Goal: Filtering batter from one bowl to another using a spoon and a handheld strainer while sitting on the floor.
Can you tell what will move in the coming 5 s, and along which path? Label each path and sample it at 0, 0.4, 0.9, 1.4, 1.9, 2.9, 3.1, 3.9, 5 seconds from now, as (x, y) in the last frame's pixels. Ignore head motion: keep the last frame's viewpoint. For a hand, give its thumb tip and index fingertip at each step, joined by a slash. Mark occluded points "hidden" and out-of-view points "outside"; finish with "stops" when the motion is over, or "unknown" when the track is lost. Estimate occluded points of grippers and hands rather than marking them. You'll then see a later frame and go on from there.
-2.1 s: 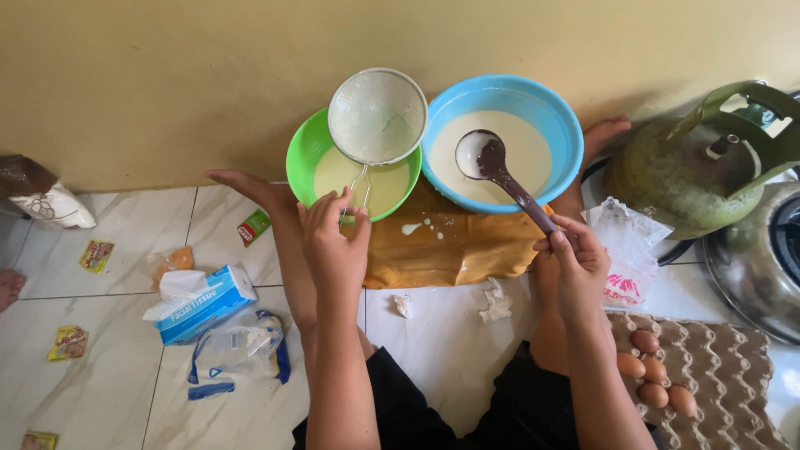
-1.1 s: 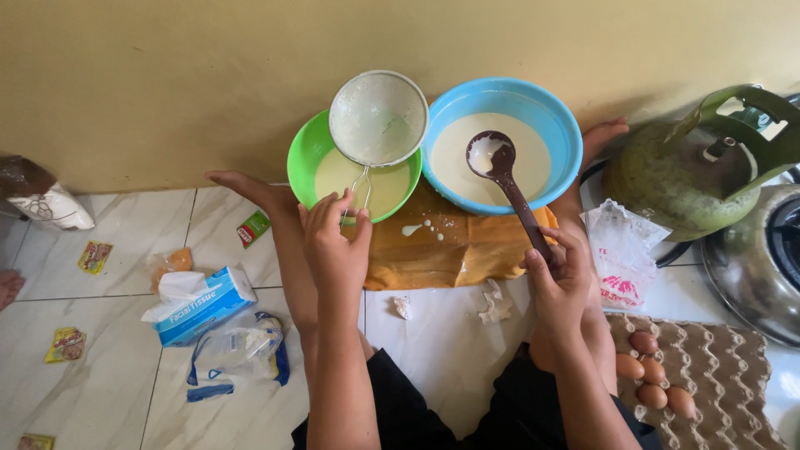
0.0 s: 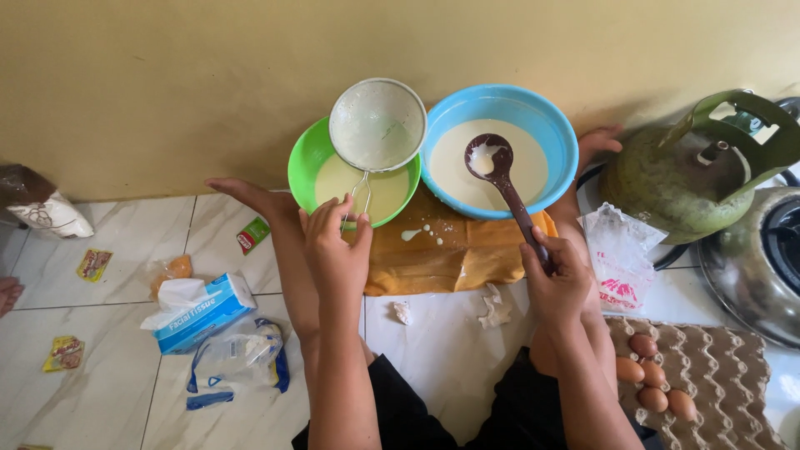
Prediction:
dark brown ladle spoon: (504, 185) (504, 186) (503, 187) (506, 196) (395, 157) (404, 147) (407, 145) (390, 161) (481, 200)
right hand: (526, 245)/(539, 232) (526, 247)/(538, 234) (527, 249)/(539, 238) (555, 244)/(552, 234) (439, 200)/(427, 190) (448, 190)/(441, 163) (448, 189)/(439, 162) (443, 203)/(429, 177) (508, 202)/(506, 194)

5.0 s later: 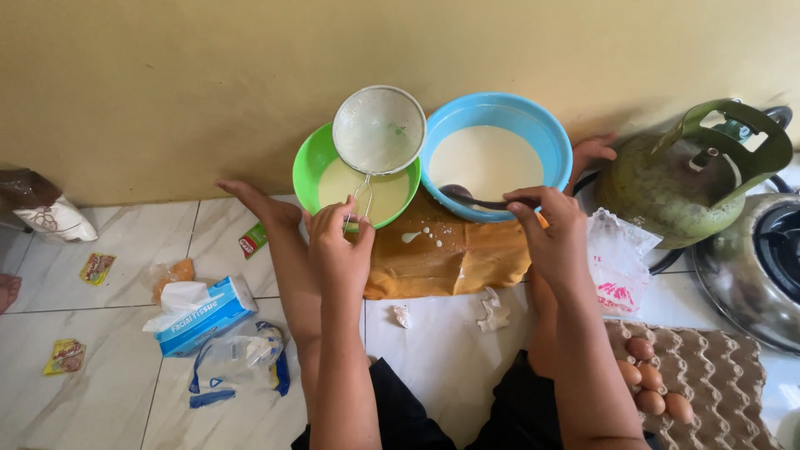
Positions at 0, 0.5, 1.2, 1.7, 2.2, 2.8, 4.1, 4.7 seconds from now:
dark brown ladle spoon: (482, 204) (500, 151) (496, 200) (494, 159) (523, 181) (515, 188) (508, 192) (519, 180)
right hand: (508, 205)/(507, 197) (498, 166)/(507, 164) (516, 176)/(505, 191) (487, 175)/(494, 176) (513, 189)/(517, 192) (491, 210)/(501, 209) (519, 192)/(515, 199) (507, 191)/(510, 190)

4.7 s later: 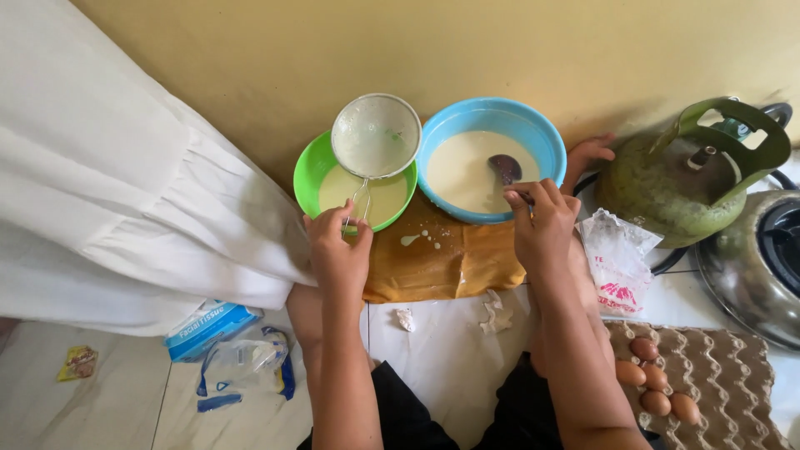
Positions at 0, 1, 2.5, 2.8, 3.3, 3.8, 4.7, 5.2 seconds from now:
dark brown ladle spoon: (512, 181) (510, 181) (511, 182) (512, 179) (492, 170) (488, 207) (521, 150) (469, 184)
right hand: (501, 192)/(504, 191) (501, 202)/(533, 167) (526, 196)/(635, 190) (530, 195)/(639, 185) (501, 182)/(497, 185) (513, 190)/(510, 193) (533, 154)/(540, 158) (487, 186)/(488, 189)

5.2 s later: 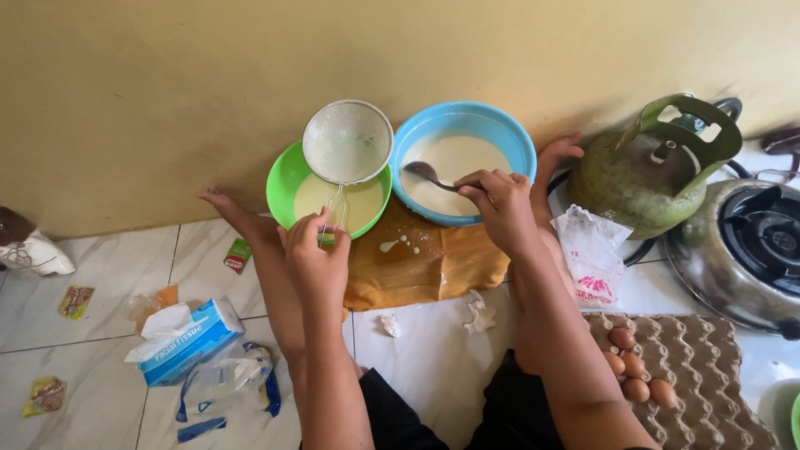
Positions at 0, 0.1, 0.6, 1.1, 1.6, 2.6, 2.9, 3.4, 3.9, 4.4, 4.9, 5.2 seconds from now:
dark brown ladle spoon: (442, 185) (445, 196) (444, 202) (488, 159) (473, 203) (488, 179) (495, 175) (476, 190) (481, 190) (463, 196) (449, 211) (448, 208)
right hand: (459, 187)/(461, 189) (469, 193)/(468, 195) (454, 205)/(454, 207) (476, 167)/(491, 176) (509, 171)/(490, 192) (534, 216)/(528, 204) (521, 225)/(520, 209) (526, 227)/(520, 209) (526, 227)/(521, 211) (508, 231)/(498, 222) (490, 226)/(485, 217) (470, 212)/(476, 209)

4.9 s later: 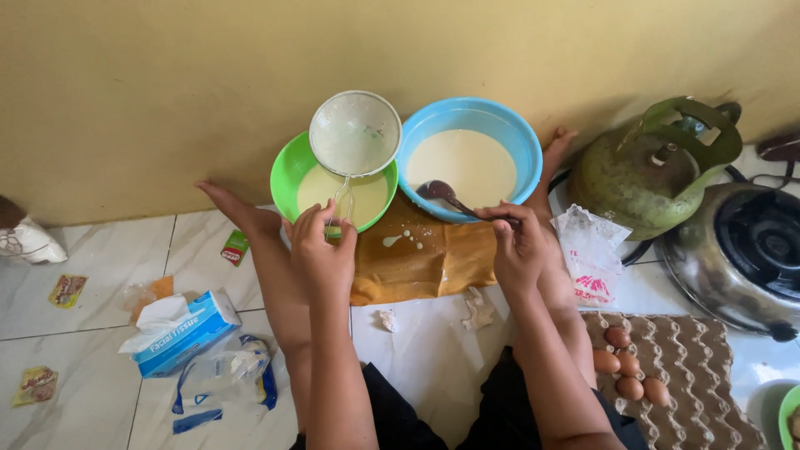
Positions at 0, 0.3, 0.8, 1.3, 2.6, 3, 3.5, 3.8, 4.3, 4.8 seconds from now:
dark brown ladle spoon: (458, 205) (456, 202) (455, 202) (452, 183) (464, 188) (465, 208) (474, 186) (475, 193) (464, 183) (479, 188)
right hand: (499, 221)/(493, 212) (478, 207)/(484, 204) (481, 206)/(482, 205) (463, 189)/(475, 186) (473, 203)/(487, 204) (484, 202)/(496, 204) (481, 200)/(498, 199) (483, 198)/(498, 197) (465, 194)/(482, 196) (481, 204)/(497, 205)

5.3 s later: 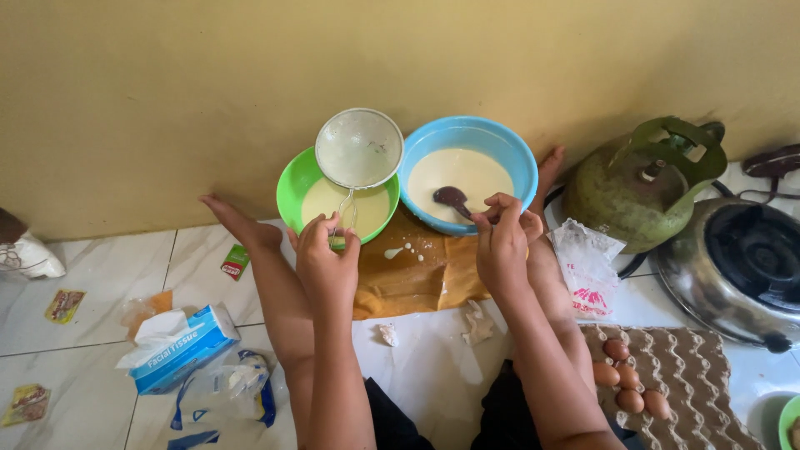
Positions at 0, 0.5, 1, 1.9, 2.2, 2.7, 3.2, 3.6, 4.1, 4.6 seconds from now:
dark brown ladle spoon: (464, 210) (462, 202) (457, 218) (456, 172) (444, 196) (473, 199) (464, 210) (463, 210) (454, 212) (466, 224)
right hand: (472, 213)/(490, 206) (461, 215)/(480, 199) (467, 212)/(480, 198) (449, 184)/(464, 179) (448, 194)/(464, 189) (487, 186)/(493, 180) (481, 200)/(486, 195) (488, 204)/(494, 200) (467, 223)/(480, 204) (476, 230)/(469, 224)

